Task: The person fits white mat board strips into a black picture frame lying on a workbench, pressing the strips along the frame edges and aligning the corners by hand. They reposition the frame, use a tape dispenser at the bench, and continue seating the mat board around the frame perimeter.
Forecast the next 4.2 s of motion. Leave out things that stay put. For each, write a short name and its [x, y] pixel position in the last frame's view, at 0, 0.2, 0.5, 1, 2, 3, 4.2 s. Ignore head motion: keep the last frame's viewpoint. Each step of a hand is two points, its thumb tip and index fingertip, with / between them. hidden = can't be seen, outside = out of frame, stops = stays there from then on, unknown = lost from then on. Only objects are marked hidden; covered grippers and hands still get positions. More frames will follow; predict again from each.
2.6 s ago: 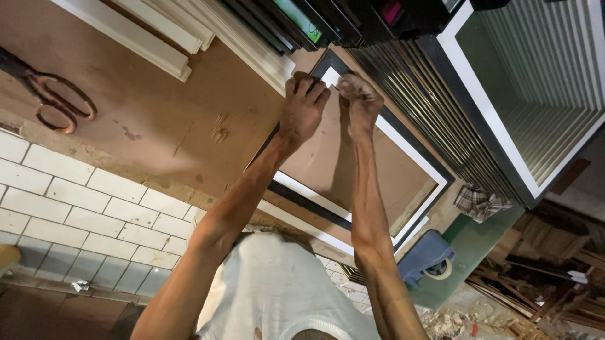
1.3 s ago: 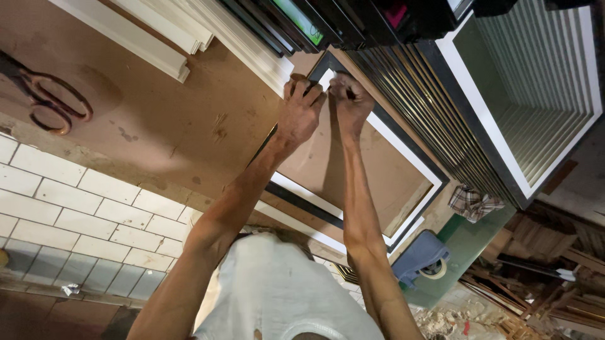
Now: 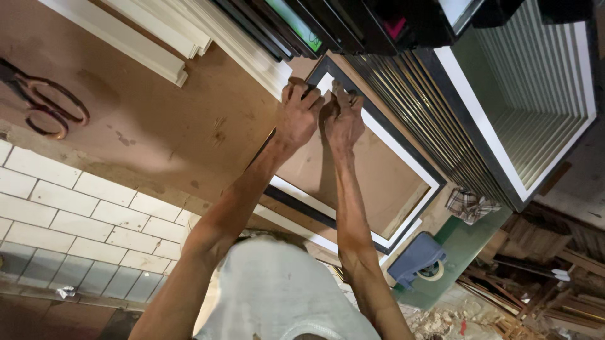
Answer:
left hand: [317, 109]/[321, 100] [315, 109]/[320, 100] [313, 109]/[319, 100] [315, 108]/[320, 100] [262, 165]/[259, 154] [238, 167]/[240, 160] [234, 157]/[252, 158]
right hand: [339, 104]/[335, 85] [335, 99]/[335, 80] [331, 109]/[328, 83] [336, 100]/[336, 75] [398, 296]/[401, 291] [392, 280]/[392, 279] [322, 247]/[351, 242]

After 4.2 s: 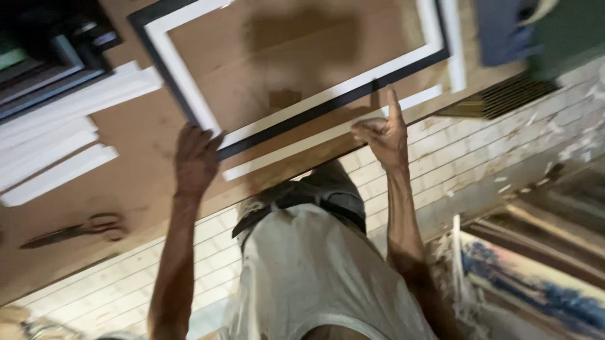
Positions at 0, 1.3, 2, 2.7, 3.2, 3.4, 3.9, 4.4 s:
left hand: [213, 151]/[222, 137] [225, 140]/[243, 136] [230, 141]/[247, 136] [204, 136]/[209, 139] [164, 140]/[187, 131] [206, 115]/[214, 129] [202, 116]/[204, 134] [239, 158]/[242, 138]
right hand: [355, 130]/[388, 91] [276, 166]/[286, 148] [264, 153]/[269, 138] [253, 153]/[267, 137] [302, 179]/[308, 165] [319, 190]/[324, 176] [305, 195]/[308, 186] [316, 176]/[319, 166]

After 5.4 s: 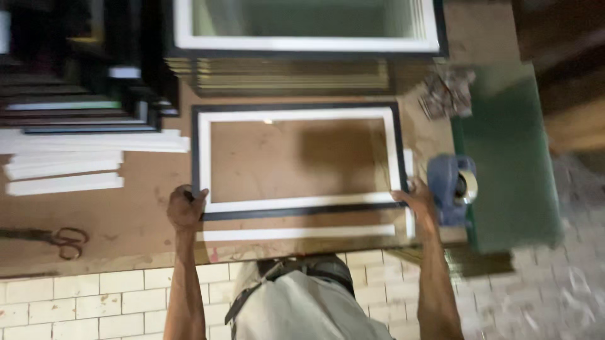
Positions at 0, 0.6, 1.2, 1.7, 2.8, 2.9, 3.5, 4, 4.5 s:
black picture frame with white mat: [299, 161] [329, 154] outside outside outside outside outside outside hidden
left hand: [207, 186]/[194, 187] [187, 188]/[184, 198] outside/[150, 6] [165, 16]/[151, 22] [134, 33]/[154, 24] [136, 34]/[155, 24] [138, 37]/[151, 27] [193, 214]/[188, 207] [163, 298]/[155, 291]
right hand: [390, 187]/[398, 178] [453, 188]/[461, 180] [448, 29]/[451, 22] [436, 37]/[437, 27] [464, 42]/[453, 44] [462, 43]/[454, 47] [464, 41]/[454, 35] [394, 106]/[386, 91] [199, 203]/[191, 199]

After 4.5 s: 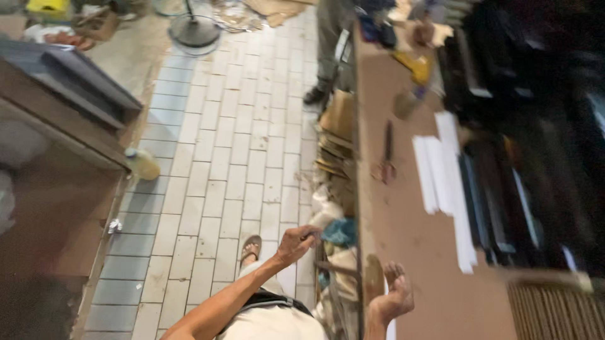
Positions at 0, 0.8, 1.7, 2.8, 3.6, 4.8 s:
left hand: [313, 236]/[320, 229] [255, 117]/[253, 120] outside/[238, 2] outside outside outside
right hand: [401, 281]/[401, 270] [326, 133]/[324, 131] outside outside outside outside

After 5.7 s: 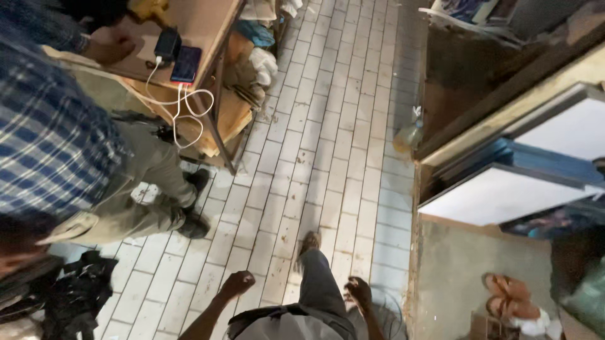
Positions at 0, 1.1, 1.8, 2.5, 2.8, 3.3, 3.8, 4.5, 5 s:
left hand: [263, 274]/[260, 274] outside outside outside outside outside outside outside outside
right hand: [343, 275]/[343, 268] [376, 45]/[375, 50] outside outside outside outside outside outside outside

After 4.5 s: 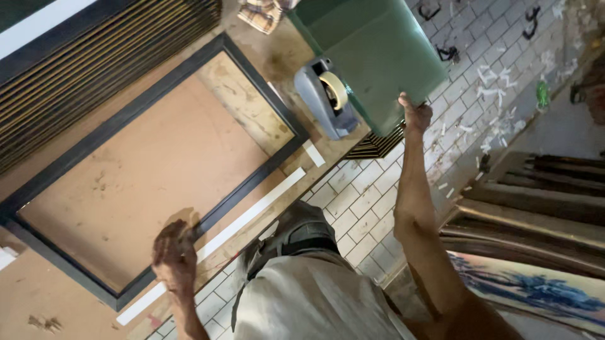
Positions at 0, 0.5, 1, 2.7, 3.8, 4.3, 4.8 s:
clear glass pane: [373, 52] [365, 53] [478, 37] [170, 135] [130, 166] [157, 172] [152, 183]
left hand: [186, 228]/[182, 222] [222, 213]/[221, 206] [219, 171]/[215, 161] [111, 255]/[68, 261] [107, 274]/[62, 279] [123, 275]/[109, 279] [116, 274]/[96, 279]
right hand: [404, 88]/[411, 87] [428, 107]/[424, 108] [532, 91]/[527, 105] [210, 110]/[206, 101] [157, 157]/[150, 140] [258, 105]/[250, 77] [250, 101]/[245, 82]

